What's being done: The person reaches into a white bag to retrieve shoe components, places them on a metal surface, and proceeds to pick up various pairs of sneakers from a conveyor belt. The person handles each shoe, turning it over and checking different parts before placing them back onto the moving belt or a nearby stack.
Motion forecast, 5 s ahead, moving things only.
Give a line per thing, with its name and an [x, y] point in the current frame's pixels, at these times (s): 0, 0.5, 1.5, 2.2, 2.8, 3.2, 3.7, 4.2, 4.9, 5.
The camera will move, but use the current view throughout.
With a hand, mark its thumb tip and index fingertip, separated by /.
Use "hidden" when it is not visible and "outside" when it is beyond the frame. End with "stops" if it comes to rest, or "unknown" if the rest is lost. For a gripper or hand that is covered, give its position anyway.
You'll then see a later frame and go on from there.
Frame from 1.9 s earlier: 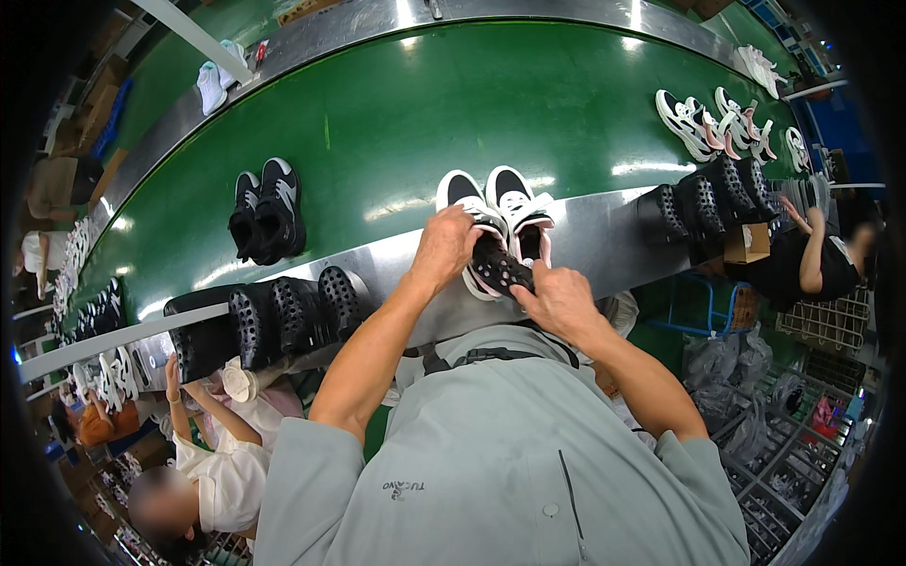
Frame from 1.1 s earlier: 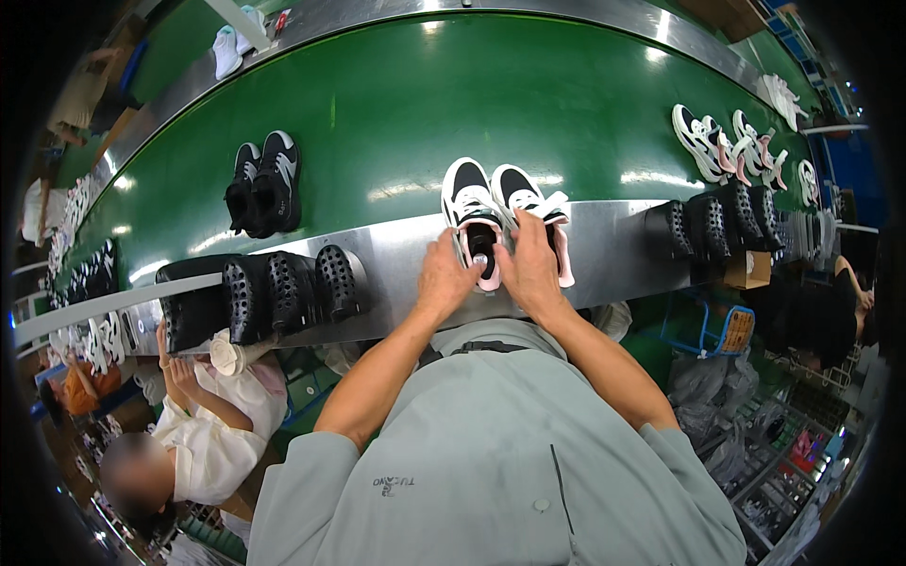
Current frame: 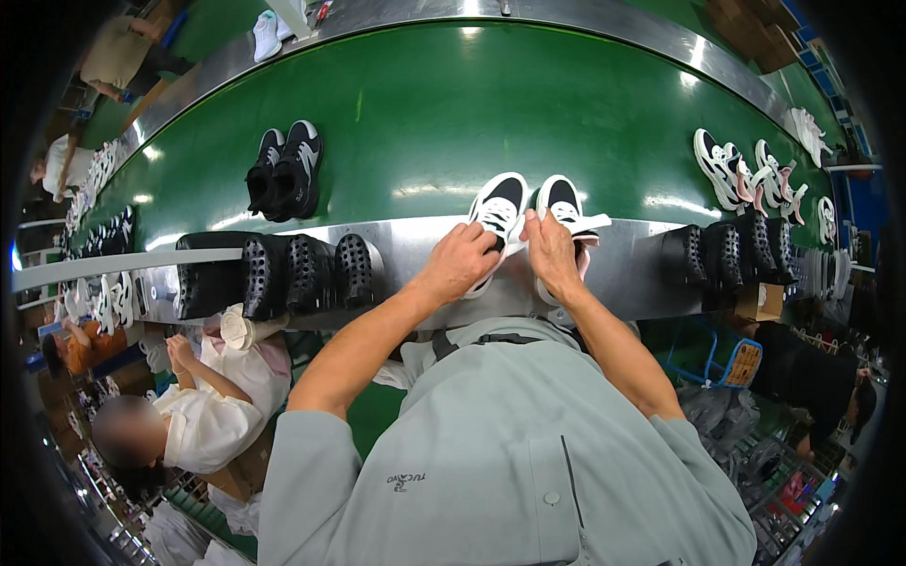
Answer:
white and black sneaker with pink lining: [494, 226] [485, 237] [477, 238] [476, 258] [466, 240] stops
left hand: [491, 266]/[490, 258] [458, 274]/[445, 244] [438, 253]/[459, 205] [449, 254]/[477, 215] [460, 279]/[443, 268] [453, 273]/[448, 259] [467, 269]/[461, 258] [532, 249]/[524, 223] [546, 262]/[556, 242] [548, 264]/[553, 252]
right hand: [527, 214]/[528, 228] [508, 223]/[501, 224] [501, 247]/[509, 250] [494, 275]/[512, 265] [494, 273]/[501, 255] [486, 265]/[495, 258] [507, 267]/[525, 258] [543, 297]/[553, 276] [546, 269]/[561, 254] [540, 264]/[551, 260]

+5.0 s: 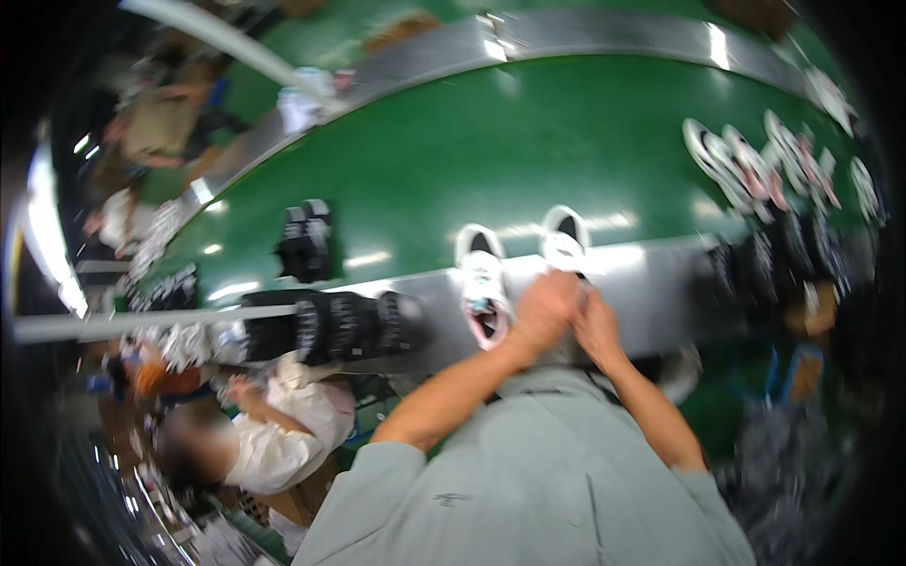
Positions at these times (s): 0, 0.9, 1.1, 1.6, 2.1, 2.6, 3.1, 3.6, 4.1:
white and black sneaker with pink lining: [565, 263] [558, 278] [562, 283] [569, 286] [567, 286] [562, 282] stops
left hand: [572, 303]/[574, 291] [554, 302]/[540, 310] [547, 294]/[537, 308] [554, 306]/[550, 317] [546, 305]/[541, 310] [543, 300]/[538, 308] [537, 296]/[537, 304] [549, 315]/[542, 309] [559, 308]/[565, 293]
right hand: [569, 303]/[582, 297] [560, 309]/[560, 311] [577, 255]/[573, 272] [582, 288]/[586, 298] [573, 286]/[577, 296] [572, 287]/[575, 297] [556, 299]/[556, 305] [576, 308]/[583, 303] [573, 311]/[583, 307]

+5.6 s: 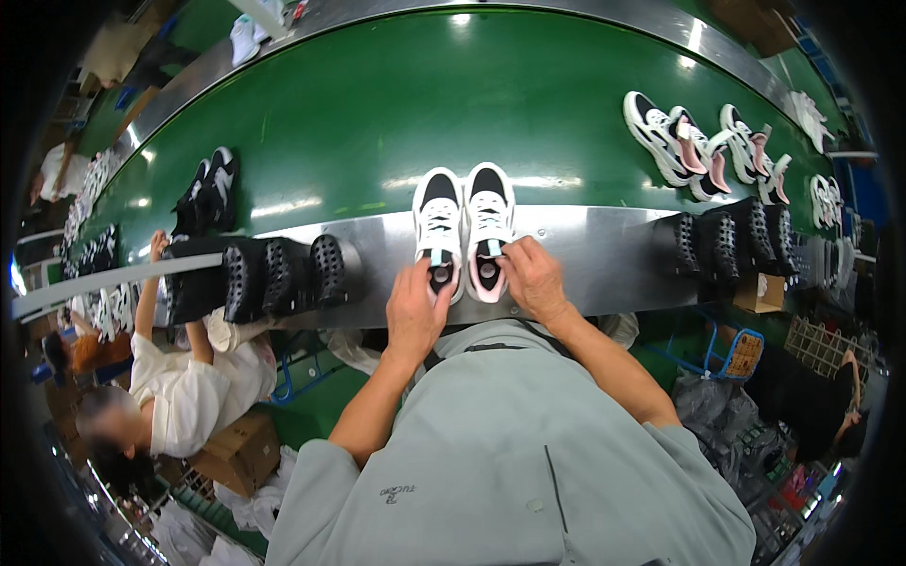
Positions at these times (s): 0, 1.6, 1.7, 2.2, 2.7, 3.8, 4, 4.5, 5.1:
white and black sneaker with pink lining: [439, 232] [350, 156] stops
white and black sneaker with pink lining: [488, 229] [403, 148] stops
white and black sneaker with pink lining: [662, 139] [623, 136] [604, 139] [495, 243] [494, 248] [483, 255] stops
white and black sneaker with pink lining: [701, 154] [659, 128] [649, 143] [541, 217] [538, 219] [557, 229] [546, 229] stops
left hand: [449, 290]/[430, 262] [444, 282]/[441, 265] [464, 263]/[459, 246] [496, 180]/[493, 170] [486, 195]/[474, 184] [541, 211]/[539, 216] [537, 199]/[531, 210] [535, 207]/[537, 219] [535, 210]/[541, 221]
right hand: [502, 263]/[509, 254] [644, 152]/[650, 145] [623, 154]/[632, 153] [526, 246]/[530, 236] [517, 256]/[523, 246] [718, 260]/[746, 263] [725, 256]/[748, 260] [728, 259]/[752, 265] [754, 247]/[766, 262]

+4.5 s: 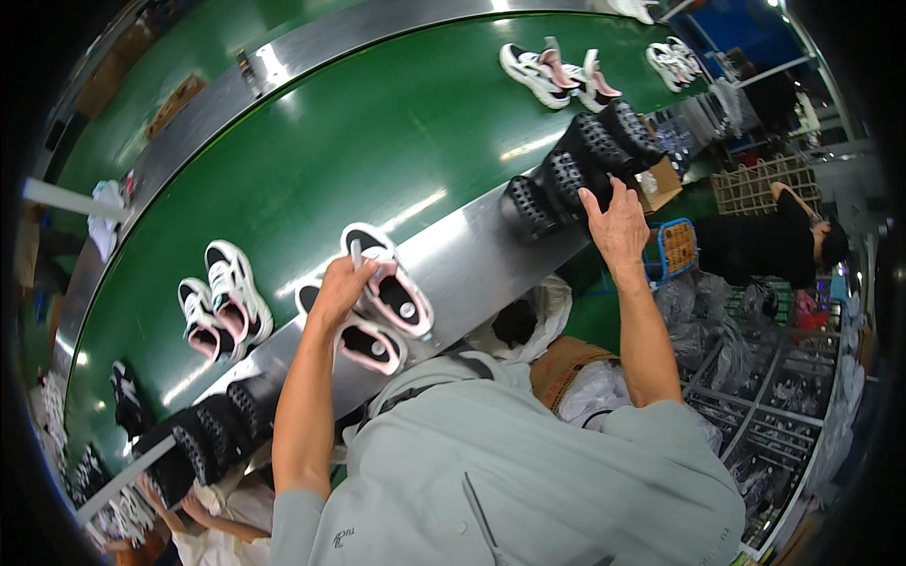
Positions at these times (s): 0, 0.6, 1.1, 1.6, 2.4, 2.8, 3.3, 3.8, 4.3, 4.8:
white and black sneaker with pink lining: [355, 334] [355, 334] [355, 334] [355, 334] [348, 325] [359, 293] stops
white and black sneaker with pink lining: [388, 280] [386, 279] [386, 279] [405, 262] [410, 265] [407, 268] [389, 275] stops
black perforated shoe shaper insert: hidden [590, 130] [434, 315] [427, 280] hidden hidden hidden hidden hidden hidden
black perforated shoe shaper insert: hidden hidden hidden hidden hidden [191, 453] [192, 454] [325, 359] [371, 368] [388, 335]
left hand: [375, 263]/[385, 270] [376, 266]/[390, 269] [389, 260]/[400, 263] [423, 269]/[417, 243] [412, 369]/[383, 352] [355, 376]/[336, 358] [209, 469]/[189, 473] [290, 368]/[262, 342] [335, 322]/[333, 318] [358, 308]/[338, 274]
right hand: [586, 191]/[618, 180] [600, 166]/[623, 171] [450, 316]/[482, 321] [431, 295]/[443, 281] [431, 280]/[440, 264] [441, 298]/[464, 282] [399, 349]/[417, 338] [321, 354]/[317, 351] [384, 398]/[405, 351] [413, 352]/[433, 337]

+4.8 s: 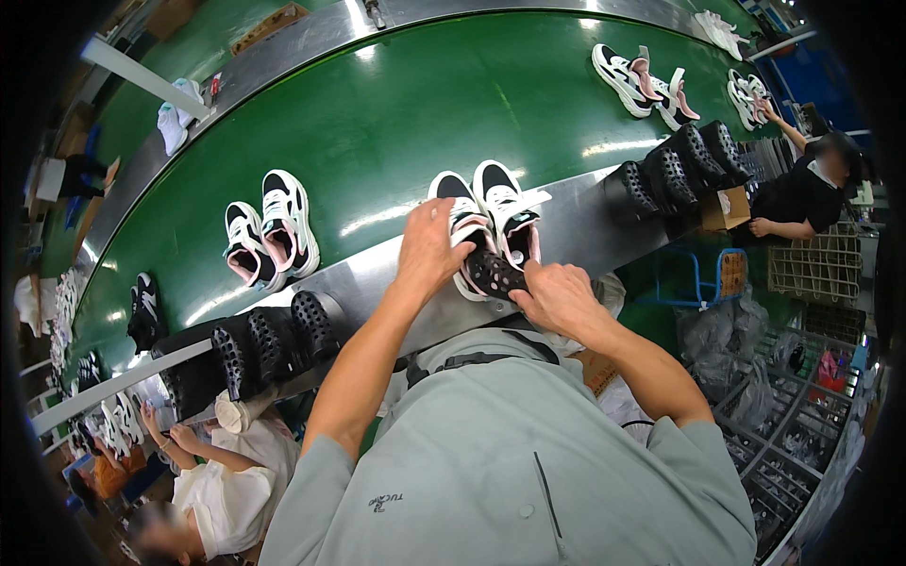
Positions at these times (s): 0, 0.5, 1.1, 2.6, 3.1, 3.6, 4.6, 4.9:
white and black sneaker with pink lining: [466, 231] [458, 232] [456, 228] [440, 228] [445, 256] [437, 267] [452, 293] [426, 274]
left hand: [464, 244]/[454, 205] [459, 238]/[462, 224] [442, 265]/[435, 228] [460, 267]/[463, 257] [423, 300]/[414, 279] [390, 294]/[392, 250] [398, 297]/[409, 247] [395, 306]/[383, 275]
right hand: [515, 296]/[536, 286] [467, 255]/[473, 247] [464, 251]/[483, 238] [475, 225]/[473, 221] [463, 267]/[456, 254] [463, 279]/[462, 273] [445, 290]/[454, 281] [442, 255]/[450, 248]

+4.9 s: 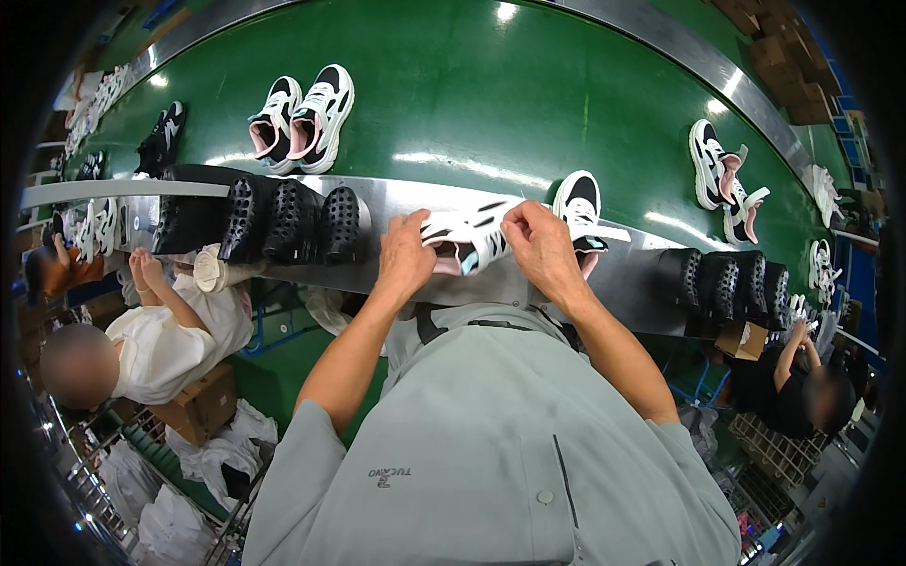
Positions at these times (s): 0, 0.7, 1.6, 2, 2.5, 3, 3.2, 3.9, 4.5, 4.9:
white and black sneaker with pink lining: [469, 236] [469, 212] stops
white and black sneaker with pink lining: [578, 226] [578, 226] [583, 233] [576, 237] [543, 229] stops
left hand: [424, 249]/[428, 215] [467, 246]/[462, 236] [565, 266]/[585, 252] [550, 272]/[565, 263] [526, 263]/[510, 253] [522, 255]/[508, 252] [519, 252]/[507, 253] [508, 247]/[504, 252] [514, 253]/[507, 253] [513, 258]/[517, 235]
right hand: [501, 228]/[511, 227] [520, 270]/[536, 277] [563, 266]/[573, 270] [550, 265]/[557, 270] [514, 262]/[521, 266] [576, 226]/[566, 237] [561, 232]/[559, 241] [534, 249]/[534, 255] [523, 250]/[520, 262] [530, 263]/[541, 255]

